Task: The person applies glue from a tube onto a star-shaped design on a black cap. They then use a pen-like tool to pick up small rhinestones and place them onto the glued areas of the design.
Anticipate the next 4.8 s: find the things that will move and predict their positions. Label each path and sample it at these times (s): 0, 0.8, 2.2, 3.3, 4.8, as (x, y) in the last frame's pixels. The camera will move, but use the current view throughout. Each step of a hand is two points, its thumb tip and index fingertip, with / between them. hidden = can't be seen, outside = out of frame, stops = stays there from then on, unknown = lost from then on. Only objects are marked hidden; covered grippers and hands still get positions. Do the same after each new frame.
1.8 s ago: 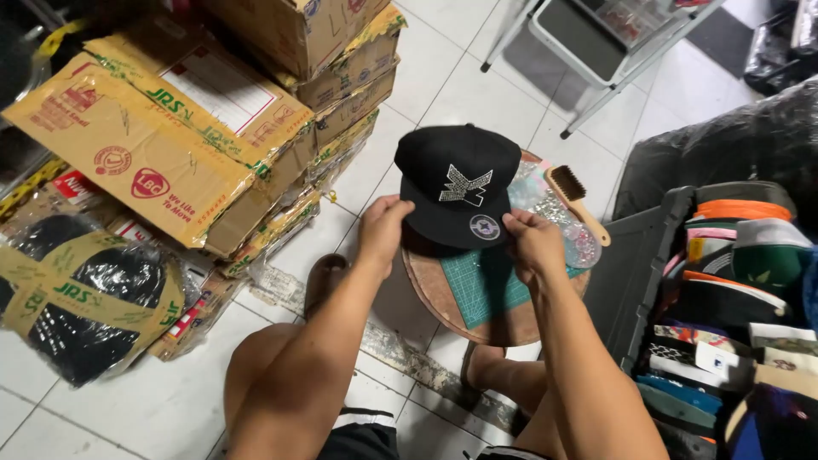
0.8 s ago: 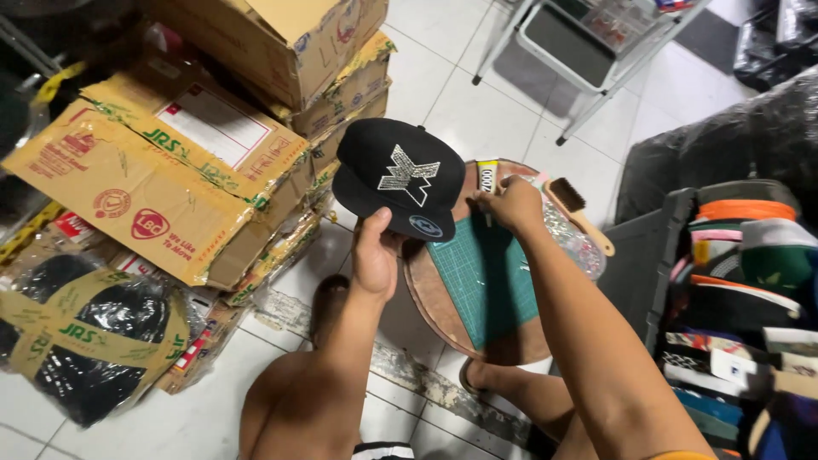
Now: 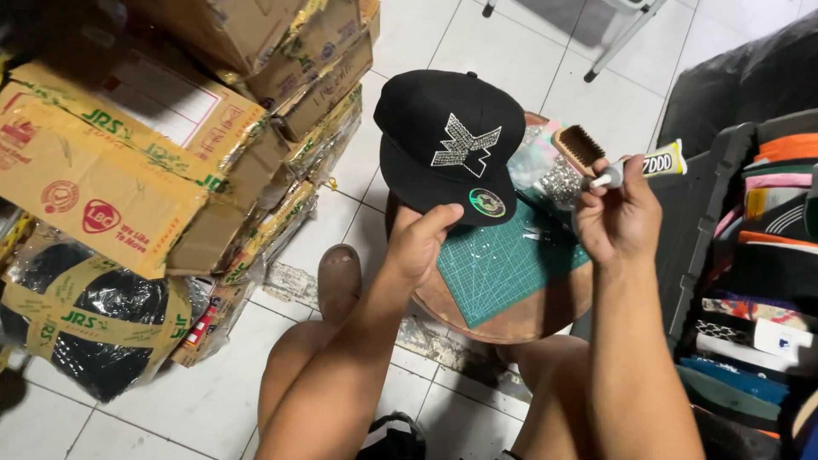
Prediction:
black cap with rhinestone design: (450, 144) (467, 166) stops
E7000 glue tube: (643, 167) (697, 188) (702, 202) (599, 205) (586, 188)
small clear bag of rhinestones: hidden (539, 139) (539, 139) (539, 139) (562, 190)
small white glue tube cap: (597, 183) (644, 209) (639, 229) (563, 248) (569, 242)
left hand: (466, 208)/(447, 166) (433, 227)/(392, 179) (524, 287)/(471, 250) (581, 260)/(575, 217) (564, 192)/(571, 182)
right hand: (646, 155)/(622, 162) (694, 184)/(675, 183) (677, 197)/(672, 209) (578, 215)/(587, 203) (595, 192)/(599, 166)

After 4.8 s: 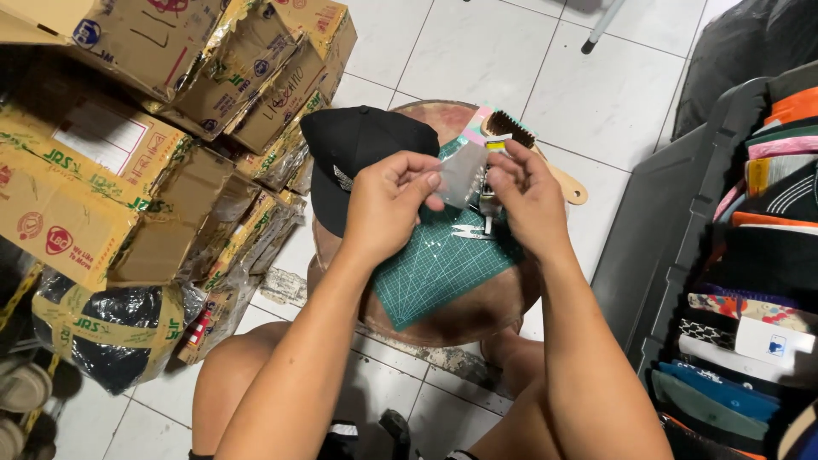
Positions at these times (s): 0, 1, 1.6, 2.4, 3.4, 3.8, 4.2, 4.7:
small clear bag of rhinestones: (460, 175) (456, 207) (455, 217) (448, 216) stops
left hand: (432, 179)/(442, 167) (414, 214)/(425, 186) (418, 229)/(424, 223) (414, 228)/(424, 228) (419, 234)/(423, 232) (420, 236)/(416, 235) (417, 235)/(419, 229) (415, 232)/(417, 226)
right hand: (491, 173)/(508, 143) (473, 203)/(487, 167) (506, 219)/(468, 194) (471, 219)/(471, 198) (473, 215)/(469, 198) (456, 222)/(460, 196) (454, 223)/(456, 202) (457, 217)/(461, 197)

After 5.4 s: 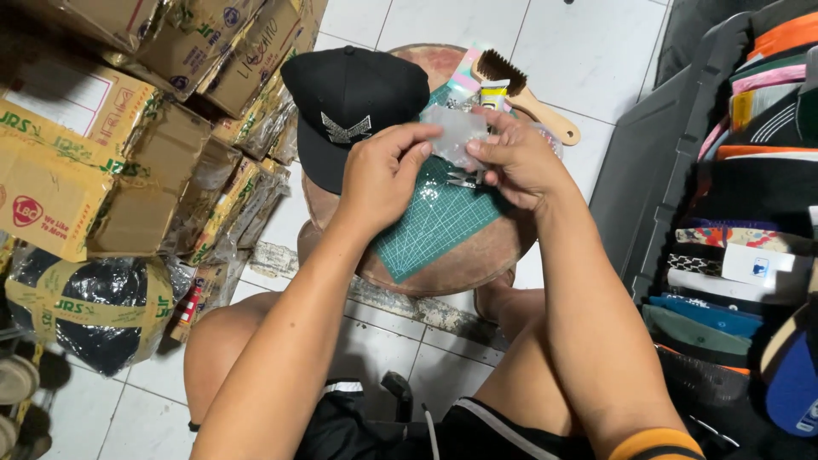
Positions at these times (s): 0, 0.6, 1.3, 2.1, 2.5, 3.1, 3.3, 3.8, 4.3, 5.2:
E7000 glue tube: (491, 105) (491, 105) (491, 105) (492, 121) (491, 120) (491, 121) (493, 119) (482, 127) (482, 153) (478, 175)
small clear bag of rhinestones: (456, 133) (458, 145) (456, 87) hidden hidden (459, 94) stops
small white glue tube cap: (481, 173) (481, 173) (481, 173) (482, 176) (480, 178) (482, 175) (484, 178) (480, 187) (453, 190) (435, 210)
left hand: (425, 147)/(444, 133) (455, 121)/(449, 123) (460, 47)/(460, 53) (462, 54)/(453, 55) (451, 102)/(443, 102) (436, 85)/(466, 39) (357, 122)/(359, 75) (314, 221)/(306, 205) (372, 220)/(375, 203) (424, 197)/(430, 232)
right hand: (473, 147)/(478, 117) (486, 126)/(464, 134) (521, 109)/(518, 104) (496, 138)/(505, 135) (481, 148)/(511, 130) (500, 144)/(514, 133) (484, 141)/(515, 118) (477, 141)/(511, 117) (487, 133)/(494, 139) (462, 182)/(471, 171)

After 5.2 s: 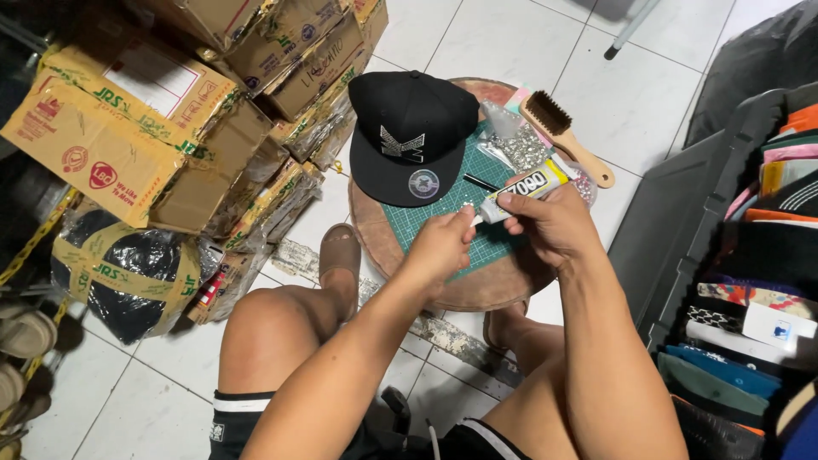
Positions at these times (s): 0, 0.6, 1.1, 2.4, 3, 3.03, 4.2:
E7000 glue tube: (527, 189) (554, 175) (537, 178) (525, 187) (558, 174) (562, 173) (622, 159)
small white glue tube cap: (476, 220) (435, 222) hidden (425, 257) (429, 258) (427, 258) (501, 164)
left hand: (467, 206)/(468, 239) (434, 226)/(432, 223) (486, 225)/(472, 207) (334, 203)/(346, 220) (418, 262)/(418, 257) (419, 262)/(416, 257) (500, 173)/(491, 169)
right hand: (503, 198)/(512, 190) (536, 176)/(543, 175) (520, 182)/(527, 185) (515, 188)/(521, 200) (556, 173)/(551, 177) (562, 170)/(556, 174) (618, 150)/(608, 155)

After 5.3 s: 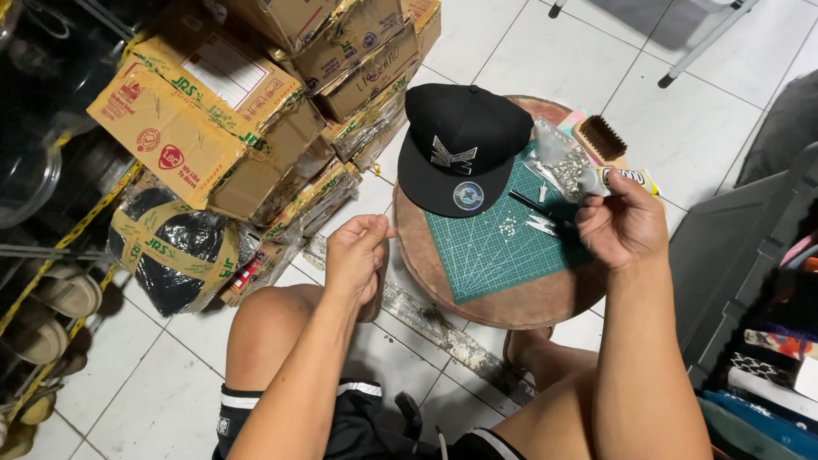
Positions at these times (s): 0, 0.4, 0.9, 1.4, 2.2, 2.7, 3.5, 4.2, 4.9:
black cap with rhinestone design: (463, 147) (463, 147) (463, 147) (463, 147) (462, 151) (464, 148) (437, 107) (382, 94) (384, 81)
E7000 glue tube: (620, 181) (618, 183) (620, 183) (621, 183) (627, 183) (635, 181) (644, 164) (589, 156) (560, 156)
left hand: (382, 217)/(382, 223) (379, 219)/(377, 223) (372, 210)/(370, 211) (369, 218)/(376, 216) (427, 205)/(400, 217) (428, 195)/(392, 199) (380, 149)/(395, 126) (363, 105)/(386, 92) (402, 123)/(378, 101)
right hand: (617, 171)/(613, 180) (618, 172)/(614, 180) (621, 172)/(616, 182) (624, 171)/(619, 179) (630, 178)/(620, 171) (637, 178)/(624, 168) (696, 159)/(646, 141) (640, 149)/(597, 131) (565, 158)/(556, 148)

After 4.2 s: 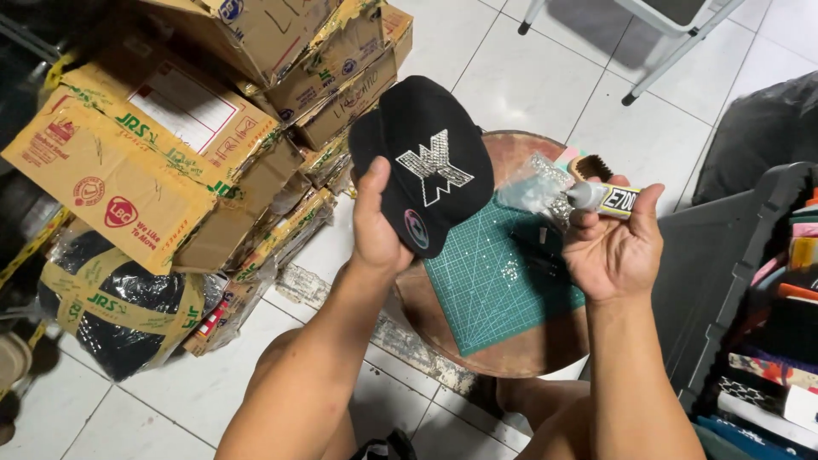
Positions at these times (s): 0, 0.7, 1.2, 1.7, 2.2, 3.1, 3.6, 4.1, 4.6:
black cap with rhinestone design: (423, 164) (439, 161) (451, 173) (446, 182) (450, 177) (452, 173) stops
E7000 glue tube: (611, 201) (586, 203) (598, 204) (602, 213) (598, 213) (594, 212) (604, 208) (603, 210) (586, 209)
left hand: (382, 159)/(404, 140) (433, 184)/(397, 153) (431, 187)/(407, 152) (403, 174)/(403, 145) (427, 187)/(400, 136) (437, 183)/(425, 129) (441, 188)/(437, 139) stops
right hand: (663, 194)/(622, 178) (592, 207)/(581, 195) (588, 211)/(599, 177) (566, 225)/(595, 183) (575, 213)/(582, 191) (578, 208)/(583, 195) (587, 206)/(589, 190) (610, 202)/(590, 185) (567, 207)/(567, 177)

